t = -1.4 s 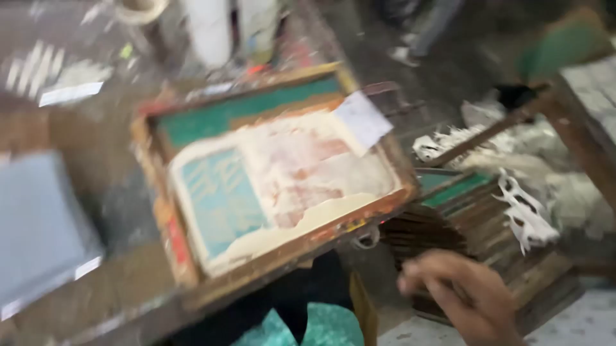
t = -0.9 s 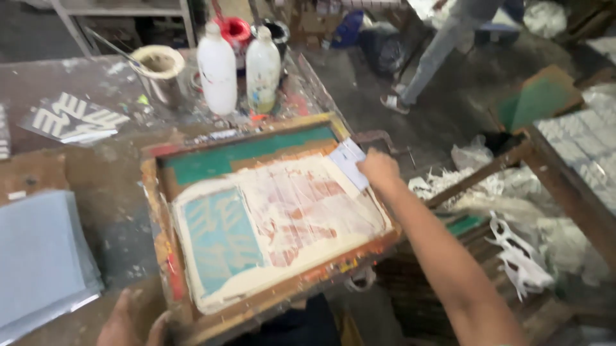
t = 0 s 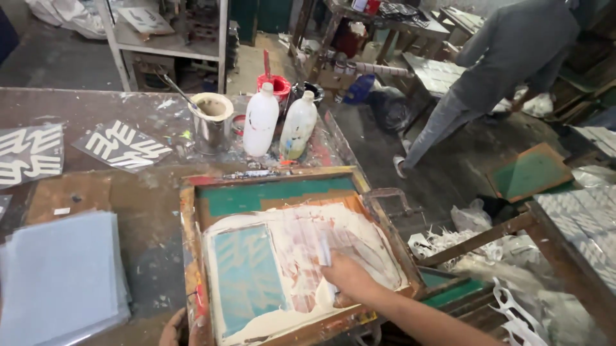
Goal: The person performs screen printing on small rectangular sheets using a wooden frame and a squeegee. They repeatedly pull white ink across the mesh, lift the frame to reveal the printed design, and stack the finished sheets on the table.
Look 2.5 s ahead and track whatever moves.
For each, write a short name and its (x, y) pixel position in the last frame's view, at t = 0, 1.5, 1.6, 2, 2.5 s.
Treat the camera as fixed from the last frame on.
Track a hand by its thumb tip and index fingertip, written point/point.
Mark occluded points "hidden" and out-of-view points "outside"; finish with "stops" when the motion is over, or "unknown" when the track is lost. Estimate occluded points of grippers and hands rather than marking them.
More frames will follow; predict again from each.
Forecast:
wooden screen printing frame: (294, 258) hidden hidden (290, 242) (302, 247)
squeegee: (324, 252) hidden hidden (334, 274) (240, 236)
left hand: (199, 318)/(187, 306) (301, 323)/(284, 282) (280, 301)/(268, 261) (201, 293)/(181, 284) (236, 257)/(230, 238)

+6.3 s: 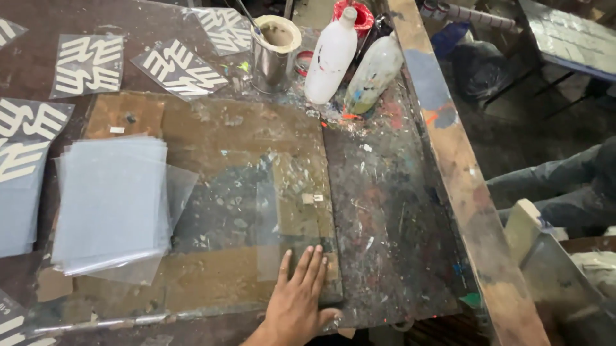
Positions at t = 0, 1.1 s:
left hand: (340, 313)/(321, 258) (273, 233)/(267, 211)

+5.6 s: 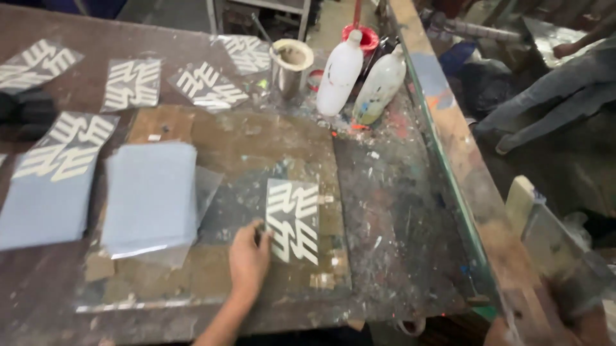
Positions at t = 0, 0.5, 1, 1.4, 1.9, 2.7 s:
wooden screen printing frame: hidden hidden (400, 192) (347, 211) (348, 217) (342, 220)
squeegee: hidden hidden (471, 268) (316, 274) (293, 196) (324, 282)
clear plastic sheet: (293, 221) (296, 221) (215, 79) stops
left hand: (269, 232)/(261, 223) (339, 290)/(325, 243) (301, 261)/(289, 218) (250, 246)/(234, 232) (284, 215)/(282, 197) (245, 274)/(228, 253)

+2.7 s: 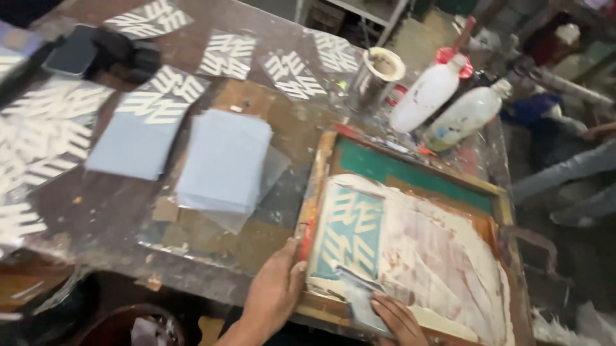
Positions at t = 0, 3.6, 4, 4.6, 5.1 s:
wooden screen printing frame: (409, 245) hidden (536, 205) (533, 221) (456, 228)
squeegee: (362, 298) hidden outside outside (518, 290)
clear plastic sheet: (248, 185) (260, 171) (335, 188) (358, 225) (366, 230)
left hand: (302, 264)/(289, 239) (299, 177)/(276, 134) (303, 198)/(302, 175) (377, 279)/(375, 234) (371, 287)/(370, 241)

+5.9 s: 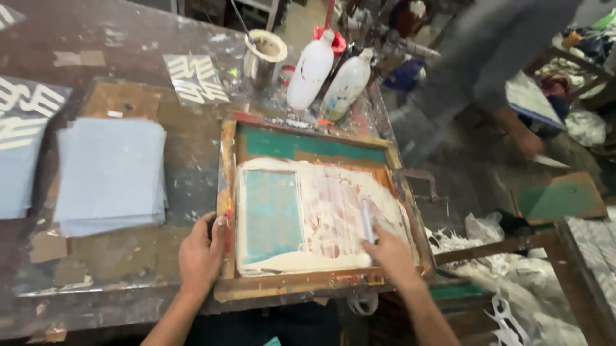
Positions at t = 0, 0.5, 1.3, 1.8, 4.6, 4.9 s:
wooden screen printing frame: (316, 207) (317, 209) (318, 201) (318, 201) (372, 180) (329, 205)
squeegee: (368, 223) (337, 230) (270, 202) (281, 275) (426, 259) (345, 260)
left hand: (222, 219)/(215, 214) (231, 234)/(210, 219) (258, 223)/(256, 205) (228, 267)/(216, 237) (296, 265)/(291, 229) (236, 236)/(229, 221)
right hand: (360, 241)/(369, 226) (353, 248)/(347, 232) (287, 222)/(275, 203) (300, 291)/(289, 271) (405, 269)/(411, 249) (364, 275)/(357, 253)

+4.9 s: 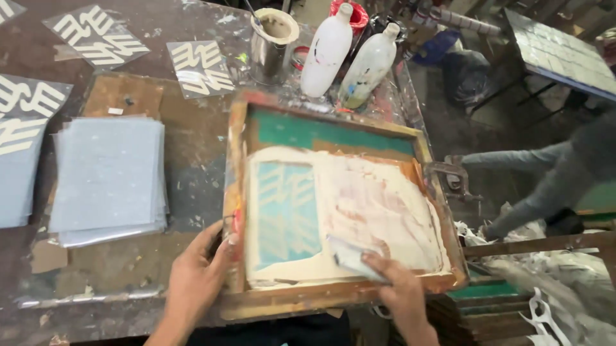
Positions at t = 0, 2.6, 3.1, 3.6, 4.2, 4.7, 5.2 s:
wooden screen printing frame: (337, 202) hidden hidden (387, 171) (351, 188) (441, 184) (421, 177)
squeegee: (356, 259) hidden hidden (442, 251) (371, 265) (510, 240) (495, 235)
clear plastic sheet: hidden hidden (269, 167) (282, 213) (282, 208) (282, 205) (281, 210)
left hand: (233, 239)/(227, 220) (158, 232)/(142, 192) (314, 233)/(299, 193) (306, 280)/(298, 238) (262, 242)/(260, 213) (305, 250)/(306, 227) (284, 218)/(284, 195)

